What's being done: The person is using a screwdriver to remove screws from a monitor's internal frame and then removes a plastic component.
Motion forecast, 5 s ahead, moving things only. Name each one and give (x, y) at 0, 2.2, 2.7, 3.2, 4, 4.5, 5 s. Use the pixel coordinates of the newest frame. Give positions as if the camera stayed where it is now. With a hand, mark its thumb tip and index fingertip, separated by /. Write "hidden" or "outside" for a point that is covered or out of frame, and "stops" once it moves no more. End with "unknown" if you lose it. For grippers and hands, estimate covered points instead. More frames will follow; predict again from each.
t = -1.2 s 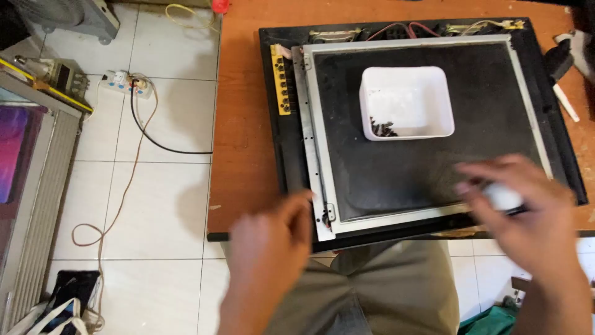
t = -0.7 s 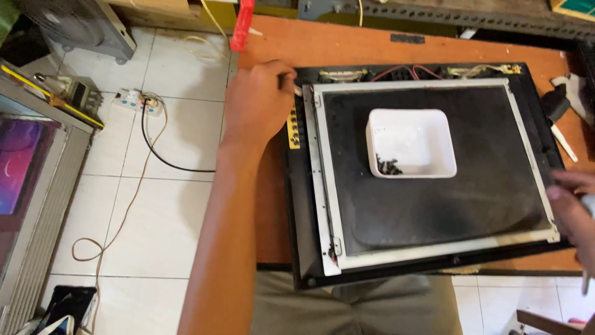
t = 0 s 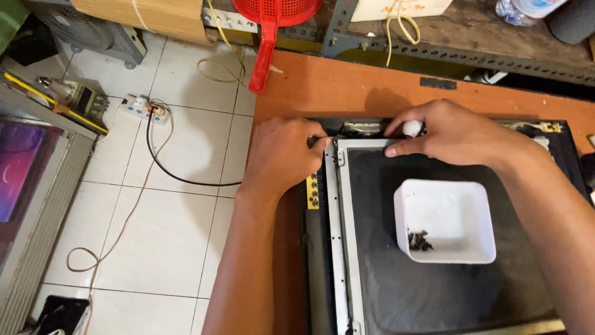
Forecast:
stars-and-stripes screwdriver: (412, 129) (555, 203) (556, 207) (539, 220) (509, 126) (483, 122) (459, 114)
small black screw: hidden (415, 180) (426, 196) (429, 194) (390, 145) (373, 146) (351, 148)
left hand: (324, 141)/(322, 143) (411, 185)/(408, 161) (421, 196)/(418, 186) (422, 195)/(413, 184) (328, 147)/(359, 125) (318, 154)/(330, 138) (325, 165)/(328, 138)
right hand: (387, 151)/(385, 139) outside outside outside outside (577, 100)/(589, 68) (548, 90)/(516, 77)

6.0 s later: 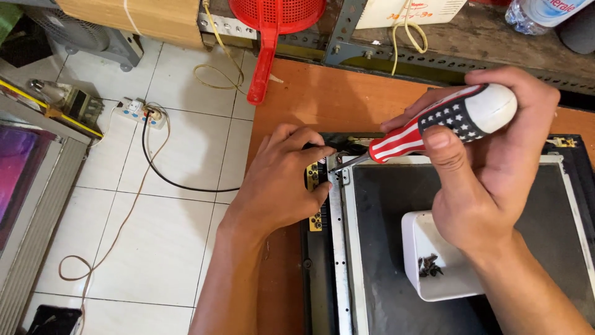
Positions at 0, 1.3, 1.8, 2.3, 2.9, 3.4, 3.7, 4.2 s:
stars-and-stripes screwdriver: (407, 139) (397, 142) (387, 151) (378, 155) (379, 159) (383, 149) (380, 155) (386, 160)
right hand: (438, 132)/(477, 87) (422, 128)/(435, 87) (392, 170)/(414, 108) (403, 162)/(401, 105) (392, 169)/(408, 114) (385, 160)/(415, 102) (390, 163)/(410, 114) (376, 181)/(397, 109)

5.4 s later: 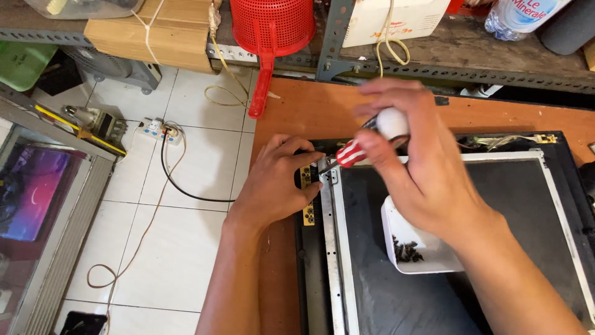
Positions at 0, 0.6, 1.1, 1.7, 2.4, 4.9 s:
stars-and-stripes screwdriver: (358, 148) (342, 149) (336, 150) (341, 143) (534, 144) hidden
white plastic screw tub: (418, 242) (418, 242) (418, 242) (418, 242) (418, 242) (434, 217)
left hand: (317, 186)/(323, 156) (318, 186)/(322, 157) (317, 186)/(322, 158) (317, 185)/(323, 156) (316, 184)/(323, 156) (408, 242)/(398, 229)
right hand: (362, 142)/(376, 106) (344, 159)/(344, 116) (346, 144)/(332, 114) (343, 140)/(340, 108) outside/(572, 108) unknown

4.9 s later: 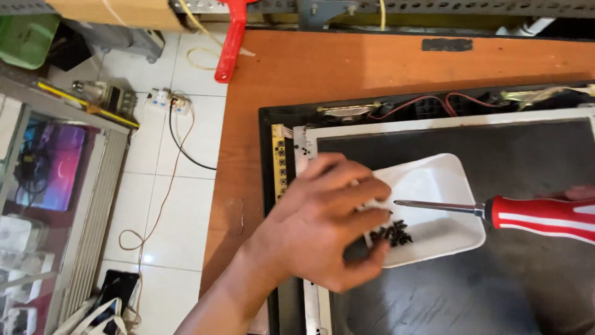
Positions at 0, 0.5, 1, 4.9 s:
stars-and-stripes screwdriver: hidden hidden (466, 204) (518, 179)
white plastic screw tub: (423, 210) (419, 212) (387, 220) (376, 216)
left hand: (387, 241)/(378, 223) (372, 236)/(355, 231) (334, 244)/(327, 229) (295, 160)/(309, 145)

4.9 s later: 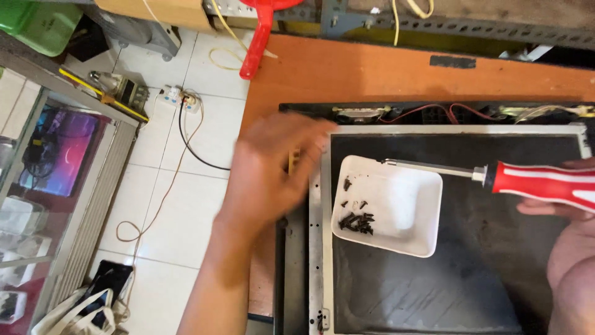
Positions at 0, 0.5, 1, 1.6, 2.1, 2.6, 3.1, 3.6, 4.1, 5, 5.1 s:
stars-and-stripes screwdriver: (516, 180) (436, 125) (390, 125) (383, 124) (348, 125) (349, 116) (357, 107) (328, 116) (336, 118) (348, 97) (342, 98)
small black screw: (384, 162) (327, 138) (308, 140) (306, 142) (288, 142) (291, 142) (298, 142) (278, 144) (284, 144) (293, 142) (290, 143)
left hand: (322, 141)/(335, 129) (325, 132)/(327, 118) (326, 130)/(325, 124) (323, 134)/(325, 114) (306, 132)/(321, 129) (316, 141)/(328, 138) (307, 139)/(316, 133) (319, 151)/(320, 136) (323, 145)/(325, 136) stops
right hand: outside/(568, 166) (511, 115)/(529, 70) (428, 112)/(461, 75) (406, 117)/(442, 71) (375, 123)/(394, 74) (389, 117)/(399, 57) (373, 71)/(401, 39) (357, 112)/(362, 57) (330, 117)/(365, 59) (395, 74)/(386, 13) (374, 71)/(377, 19)

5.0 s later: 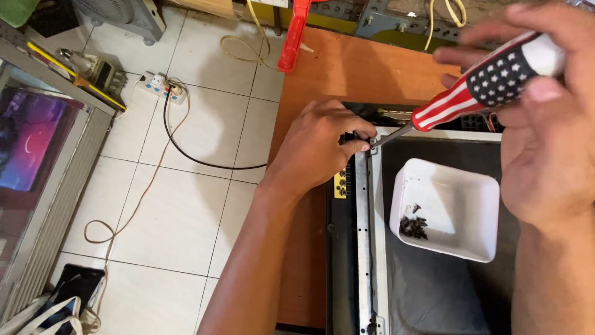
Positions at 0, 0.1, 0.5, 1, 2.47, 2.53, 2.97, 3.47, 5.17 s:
stars-and-stripes screwdriver: (451, 102) (446, 103) (442, 110) (424, 115) hidden hidden (429, 109) (424, 111) (421, 111)
right hand: (532, 83)/(514, 18) (505, 78)/(507, 23) (450, 75)/(504, 36) (461, 104)/(477, 42) unknown

